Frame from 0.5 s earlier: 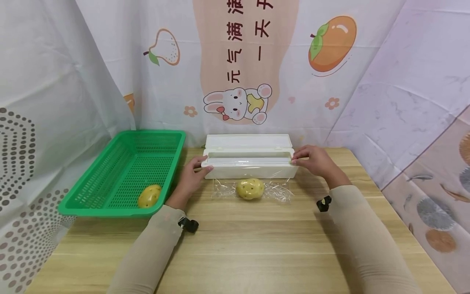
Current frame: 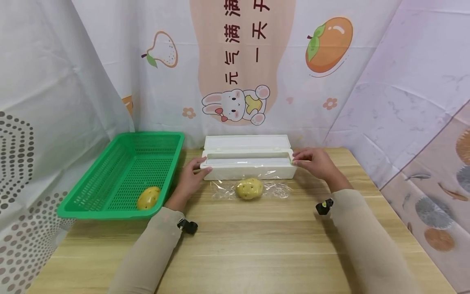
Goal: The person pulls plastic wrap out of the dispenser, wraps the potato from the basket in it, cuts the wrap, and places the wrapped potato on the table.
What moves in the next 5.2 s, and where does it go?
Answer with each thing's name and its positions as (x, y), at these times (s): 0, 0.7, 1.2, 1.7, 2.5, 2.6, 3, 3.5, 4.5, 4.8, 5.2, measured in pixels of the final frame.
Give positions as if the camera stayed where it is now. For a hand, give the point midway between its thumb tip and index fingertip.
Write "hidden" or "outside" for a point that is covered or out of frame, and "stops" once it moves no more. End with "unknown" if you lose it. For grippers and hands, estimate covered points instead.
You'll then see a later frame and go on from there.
left hand: (206, 163) (206, 163) (208, 167) (208, 171) (209, 187) (208, 188) (213, 194) (213, 197) (231, 192) (229, 193) (230, 189)
right hand: (293, 163) (287, 167) (287, 169) (288, 173) (287, 188) (286, 190) (286, 192) (284, 193) (262, 188) (263, 192) (262, 186)

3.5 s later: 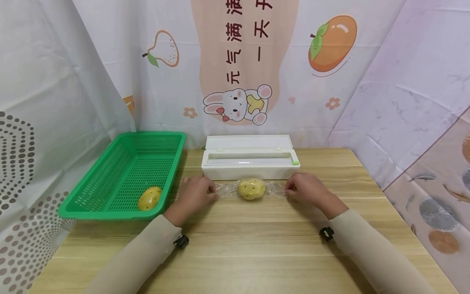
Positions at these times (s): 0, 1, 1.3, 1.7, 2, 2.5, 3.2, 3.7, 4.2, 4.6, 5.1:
yellow potato: (251, 189) (251, 189) (249, 189) (249, 189) (249, 189) (249, 189) (250, 197) (252, 210) (251, 214) stops
clear plastic wrap sheet: (251, 189) (251, 189) (250, 189) (250, 189) (251, 190) (251, 191) (252, 197) (253, 210) (254, 215) stops
left hand: (214, 198) (232, 193) (230, 193) (231, 189) (239, 194) (240, 193) (235, 198) (232, 211) (231, 213) (231, 214) (240, 225)
right hand: (286, 194) (264, 188) (264, 193) (264, 187) (257, 182) (255, 185) (260, 197) (263, 210) (264, 216) (265, 217) (255, 206)

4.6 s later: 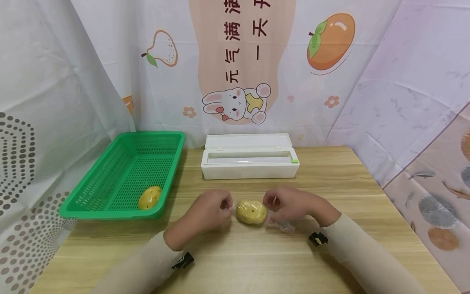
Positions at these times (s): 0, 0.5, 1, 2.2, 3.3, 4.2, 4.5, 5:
clear plastic wrap sheet: (253, 214) (253, 215) (252, 220) (249, 221) stops
left hand: (230, 213) (240, 223) (243, 212) (245, 209) (248, 201) (250, 204) (250, 206) (246, 204)
right hand: (265, 216) (254, 204) (256, 210) (246, 190) (248, 192) (250, 199) (249, 199) (247, 201)

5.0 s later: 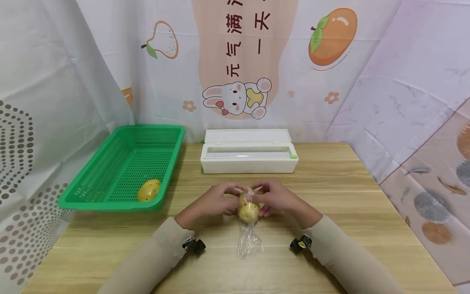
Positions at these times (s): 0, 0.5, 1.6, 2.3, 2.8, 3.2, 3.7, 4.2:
yellow potato: (248, 209) (248, 208) (245, 201) stops
clear plastic wrap sheet: (248, 217) (248, 216) (246, 210) (245, 210) (245, 210) (245, 209) (244, 202) (246, 203)
right hand: (246, 195) (245, 195) (244, 198) (248, 219) (248, 222) (249, 226) (246, 214) (250, 203)

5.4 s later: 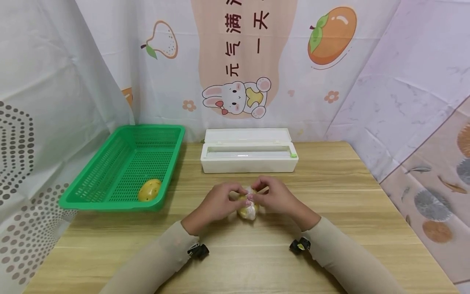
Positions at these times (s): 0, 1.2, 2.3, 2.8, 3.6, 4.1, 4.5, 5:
yellow potato: (248, 205) (247, 204) (250, 198) (249, 198) (251, 202) (252, 202) (258, 201) (277, 197)
clear plastic wrap sheet: (249, 206) (249, 205) (250, 199) (249, 199) (251, 203) (252, 203) (258, 202) (277, 199)
left hand: (248, 201) (237, 201) (241, 194) (239, 190) (241, 197) (244, 197) (250, 196) (270, 193)
right hand: (248, 194) (250, 193) (248, 194) (250, 192) (255, 193) (257, 194) (264, 193) (283, 190)

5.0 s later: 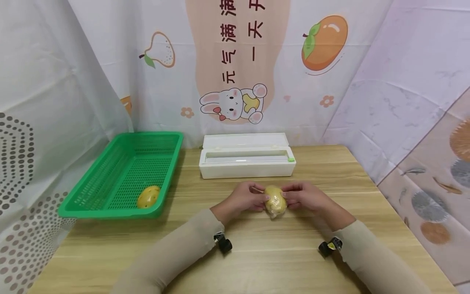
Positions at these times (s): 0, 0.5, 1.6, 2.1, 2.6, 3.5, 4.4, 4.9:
yellow potato: (275, 201) (291, 198) (325, 188) (324, 188) (325, 188) (321, 189) stops
clear plastic wrap sheet: (275, 203) (292, 199) (325, 190) (324, 190) (326, 189) (324, 190) (324, 190) hidden
left hand: (267, 196) (285, 193) (309, 175) (309, 176) (305, 180) (249, 176) (210, 175) (206, 163)
right hand: (281, 194) (299, 192) (332, 184) (333, 183) (335, 183) (330, 170) (295, 159) (284, 159)

